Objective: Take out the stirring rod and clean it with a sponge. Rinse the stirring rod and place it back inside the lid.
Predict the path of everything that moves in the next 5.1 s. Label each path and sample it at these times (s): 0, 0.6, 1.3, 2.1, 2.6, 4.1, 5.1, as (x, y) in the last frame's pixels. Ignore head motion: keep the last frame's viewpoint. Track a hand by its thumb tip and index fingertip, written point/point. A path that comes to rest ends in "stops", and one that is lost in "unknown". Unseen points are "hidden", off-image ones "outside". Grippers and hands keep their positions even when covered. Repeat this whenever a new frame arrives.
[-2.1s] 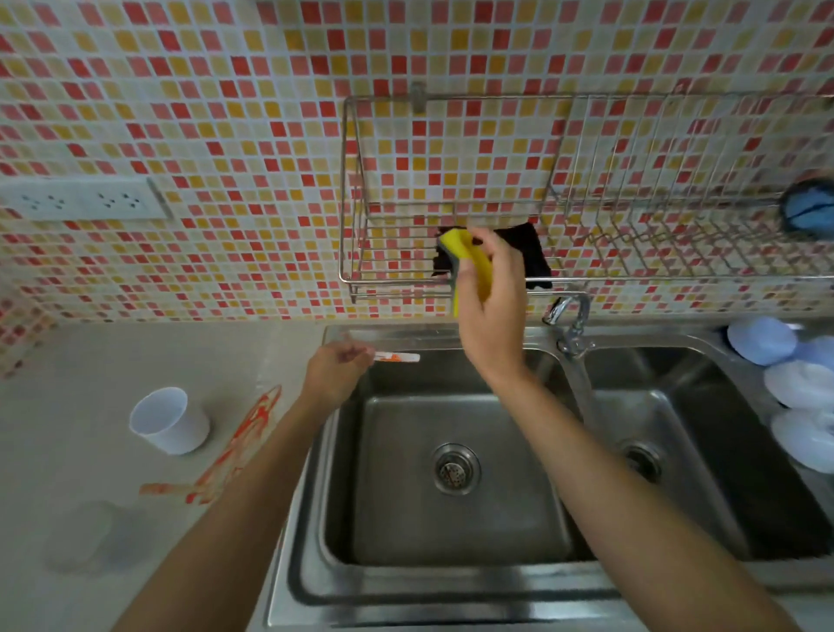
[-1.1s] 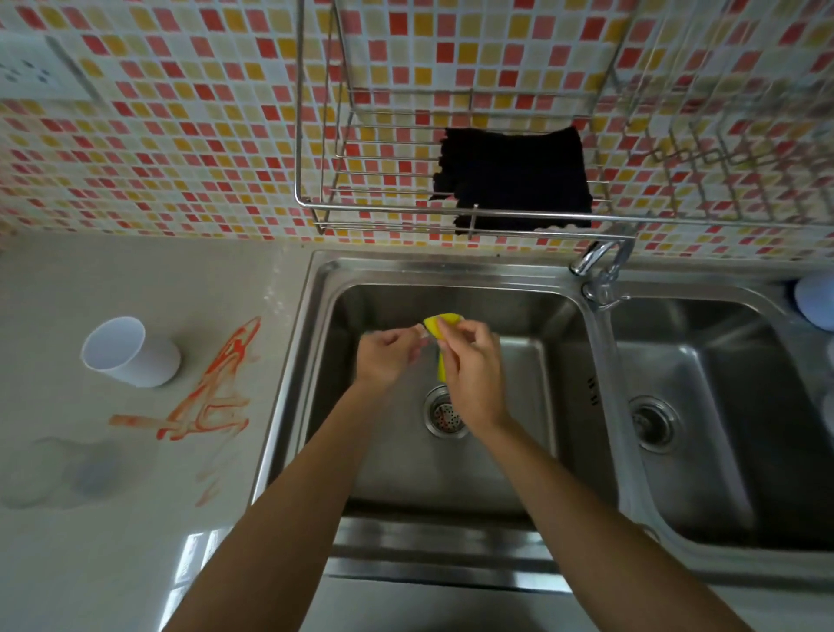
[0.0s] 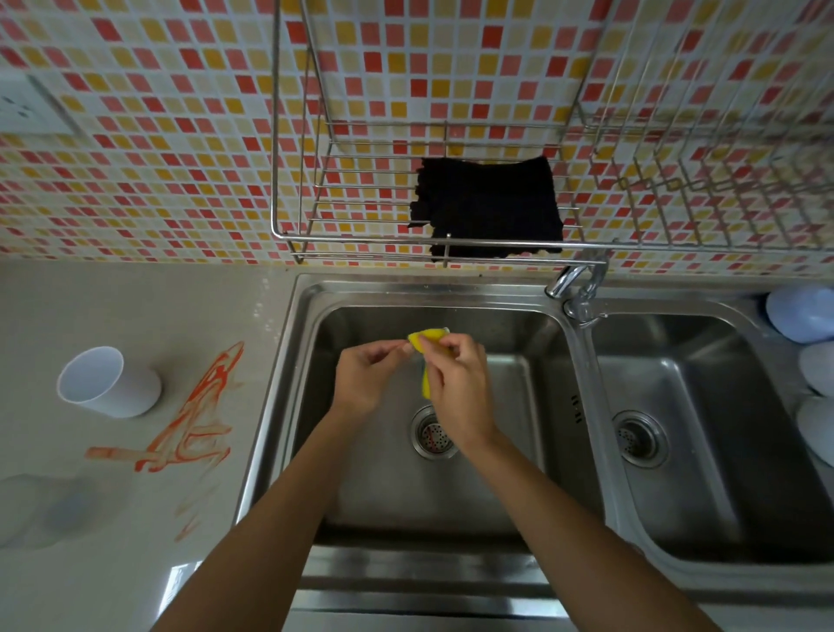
white stirring rod: (409, 345) (427, 346) (453, 338) (477, 338) (491, 338) (532, 321) (474, 336)
yellow and green sponge: (426, 349) (455, 344) (472, 345) (462, 350) (544, 349) (555, 349) (569, 335)
left hand: (408, 347)/(414, 344) (408, 342)/(414, 358) (439, 331)/(442, 345) (453, 328)/(461, 352) (470, 332)/(475, 340) (510, 329)/(513, 311) (456, 344)/(453, 331)
right hand: (432, 357)/(419, 335) (450, 366)/(450, 329) (466, 348)/(474, 314) (470, 372)/(476, 345) (541, 357)/(548, 329) (556, 352)/(560, 331) (572, 334)/(578, 312)

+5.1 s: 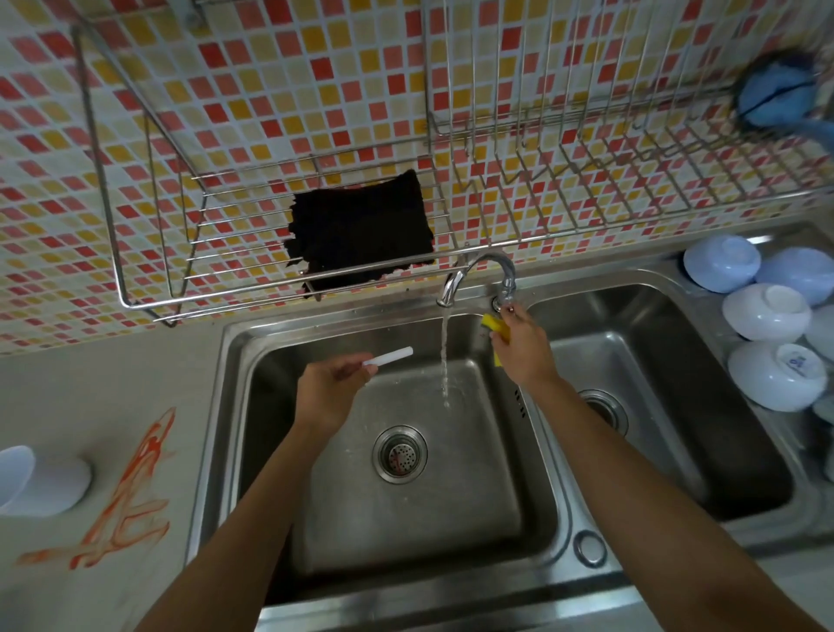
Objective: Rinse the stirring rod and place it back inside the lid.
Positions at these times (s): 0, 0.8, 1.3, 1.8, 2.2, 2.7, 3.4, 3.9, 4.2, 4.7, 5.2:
white stirring rod: (390, 357) (366, 367) (366, 367) (351, 392) (330, 438) (210, 421) (40, 454) outside outside outside (8, 491)
yellow and green sponge: (496, 332) (456, 344) (497, 334) (472, 360) (450, 413) (311, 366) (239, 254) (271, 232) stops
white blender lid: (39, 482) (39, 482) (39, 482) (39, 482) (39, 482) (39, 482) (39, 482) (39, 482) (52, 471) stops
left hand: (371, 369)/(369, 356) (348, 378)/(345, 367) (347, 376)/(345, 367) (341, 403)/(339, 396) (330, 438)/(329, 437) (180, 419)/(186, 410) outside/(4, 437) outside outside outside outside/(4, 456)
right hand: (494, 332)/(497, 309) (451, 303)/(442, 326) (496, 299)/(484, 316) (467, 371)/(469, 361) (442, 437)/(457, 401) (288, 332)/(296, 342) (213, 234)/(253, 233) outside/(39, 435) outside/(3, 457) outside outside

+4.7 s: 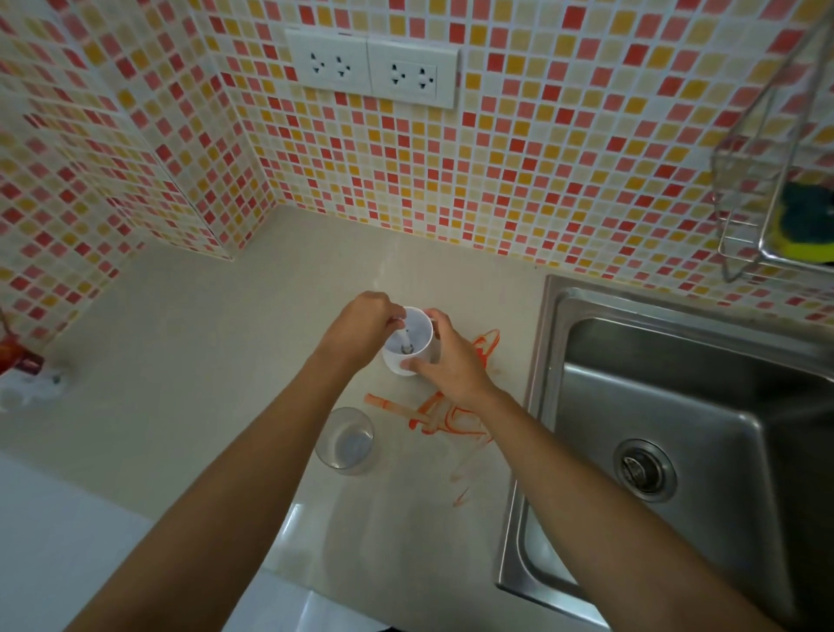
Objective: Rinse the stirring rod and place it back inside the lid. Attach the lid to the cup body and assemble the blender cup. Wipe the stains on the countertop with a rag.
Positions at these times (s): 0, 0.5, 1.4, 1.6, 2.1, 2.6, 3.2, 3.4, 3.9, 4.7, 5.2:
white stirring rod: (404, 337) (404, 342) (398, 341) (383, 366) hidden hidden hidden hidden hidden hidden hidden
white blender lid: (409, 340) (409, 340) (433, 368) (425, 385) (360, 421) (333, 438) (346, 435) (346, 434) (345, 433) (349, 440) (349, 440)
clear cup body: (347, 439) (347, 439) (347, 439) (352, 434) (341, 438) (329, 451) (351, 462) (355, 467) (357, 463) hidden hidden
left hand: (398, 312)/(401, 306) (399, 320)/(404, 311) (311, 464)/(315, 406) (357, 481)/(334, 412) (358, 478)/(336, 415) (345, 480)/(325, 422) (346, 472)/(326, 411) (343, 472)/(328, 413) (345, 476)/(330, 416) (804, 311)/(796, 221) outside
right hand: (398, 359)/(418, 314) (397, 358)/(415, 315) (418, 364)/(448, 347) (419, 386)/(435, 361) (353, 439)/(342, 370) (316, 462)/(298, 401) (355, 484)/(348, 411) (338, 480)/(352, 409) (348, 479)/(356, 411) outside outside

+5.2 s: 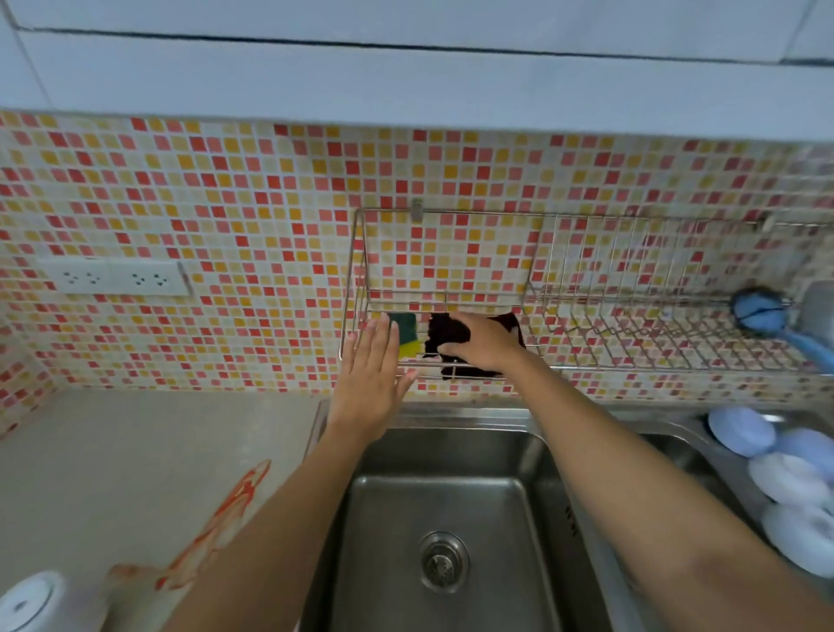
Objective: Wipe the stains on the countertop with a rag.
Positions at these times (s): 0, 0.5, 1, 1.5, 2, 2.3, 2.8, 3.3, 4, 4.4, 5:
white blender lid: (50, 606) (50, 606) (50, 606) (50, 606) (50, 606) (50, 606) (50, 606) (50, 606) (32, 588) (16, 470) (60, 471)
black rag: (469, 345) (458, 342) (458, 346) (456, 343) (459, 296) (400, 359) (225, 554) (201, 573) (178, 617) (232, 516) (169, 572)
left hand: (415, 367)/(388, 327) (420, 371)/(391, 323) (418, 382)/(387, 331) (415, 379)/(387, 330) (404, 373)/(379, 328) (319, 379)/(293, 338) (112, 498)/(96, 462) (5, 602)/outside (81, 603)/(12, 576) (66, 490)/(5, 465) (93, 493)/(46, 461)
right hand: (430, 344)/(451, 313) (483, 326)/(466, 319) (457, 307)/(452, 319) (455, 329)/(466, 325) (482, 257)/(455, 257) (377, 295)/(374, 290) (200, 521)/(212, 525) (206, 547)/(215, 529) outside/(150, 601) (210, 526)/(219, 495) (132, 592)/(153, 549)

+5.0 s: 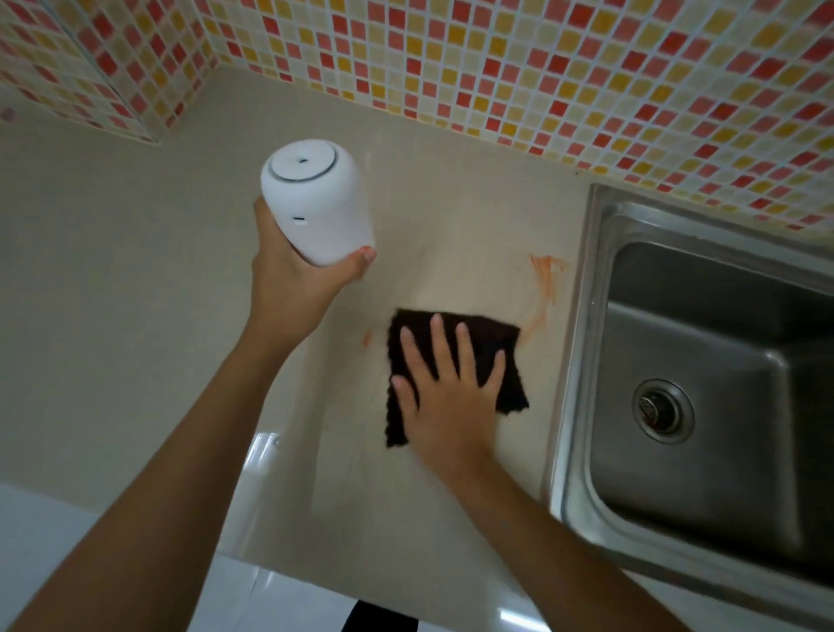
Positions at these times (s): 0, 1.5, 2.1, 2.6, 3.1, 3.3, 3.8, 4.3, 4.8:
white blender lid: (318, 202) (275, 204) (253, 166) (263, 144) (268, 147) (269, 155) (306, 151) (307, 124) (302, 111)
black rag: (453, 371) (448, 280) (437, 273) (360, 368) (386, 374) (443, 244) (442, 216) (473, 251) (348, 390)
left hand: (370, 249)/(292, 179) (328, 255)/(252, 180) (296, 221)/(232, 144) (306, 201)/(244, 123) (310, 205)/(251, 121) (313, 211)/(254, 128) (351, 201)/(292, 126) (350, 174)/(291, 100) (347, 164)/(289, 93)
right hand: (404, 375)/(415, 331) (408, 241)/(439, 198) (408, 248)/(428, 223) (317, 343)/(328, 305) (349, 354)/(382, 313) (416, 219)/(447, 197) (416, 189)/(434, 166) (442, 229)/(460, 202) (303, 381)/(320, 328)

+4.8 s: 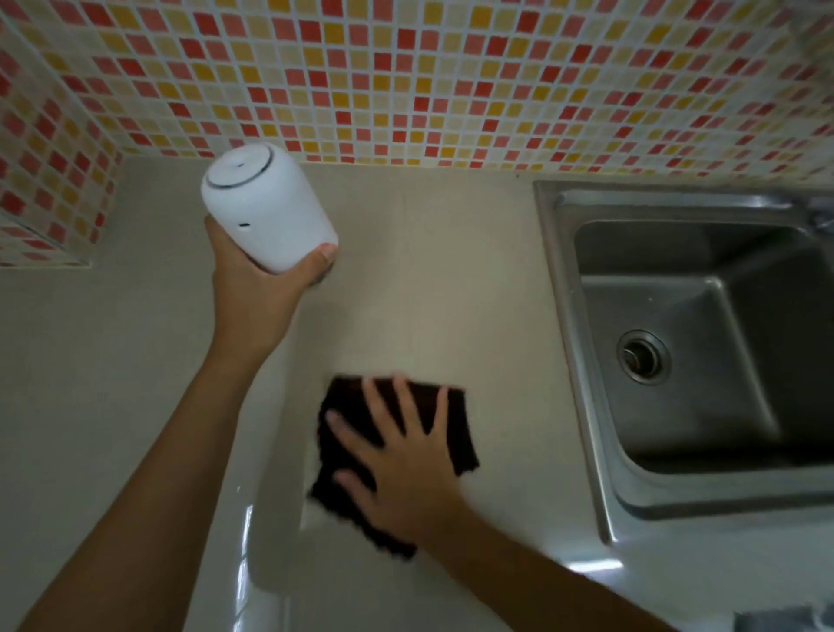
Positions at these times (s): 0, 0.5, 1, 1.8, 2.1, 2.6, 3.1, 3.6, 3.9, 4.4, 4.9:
white blender lid: (267, 207) (315, 226) (270, 210) (318, 207) (341, 240) (353, 252) (323, 247) (386, 270) (402, 332) (409, 353) (410, 358)
clear cup body: hidden hidden (319, 286) (359, 274) hidden hidden hidden hidden hidden hidden hidden
black rag: (391, 456) (504, 386) (479, 279) (442, 490) (507, 288) (500, 517) (441, 282) (506, 462) (552, 357) (577, 409) (565, 429)
left hand: (330, 247)/(245, 191) (372, 276)/(292, 202) (333, 260)/(251, 187) (373, 257)/(296, 185) (393, 288)/(321, 221) (404, 304)/(329, 232) (377, 293)/(298, 224) (430, 322)/(358, 252) (440, 376)/(374, 306) (449, 397)/(380, 321) (418, 460)/(380, 409)
right hand: (345, 465)/(342, 406) (459, 379)/(473, 332) (440, 274)/(457, 234) (386, 515)/(388, 438) (462, 291)/(479, 248) (440, 535)/(452, 455) (389, 276)/(420, 237) (460, 458)/(481, 401) (542, 346)/(556, 324) (576, 421)/(578, 372) (606, 403)/(646, 375)

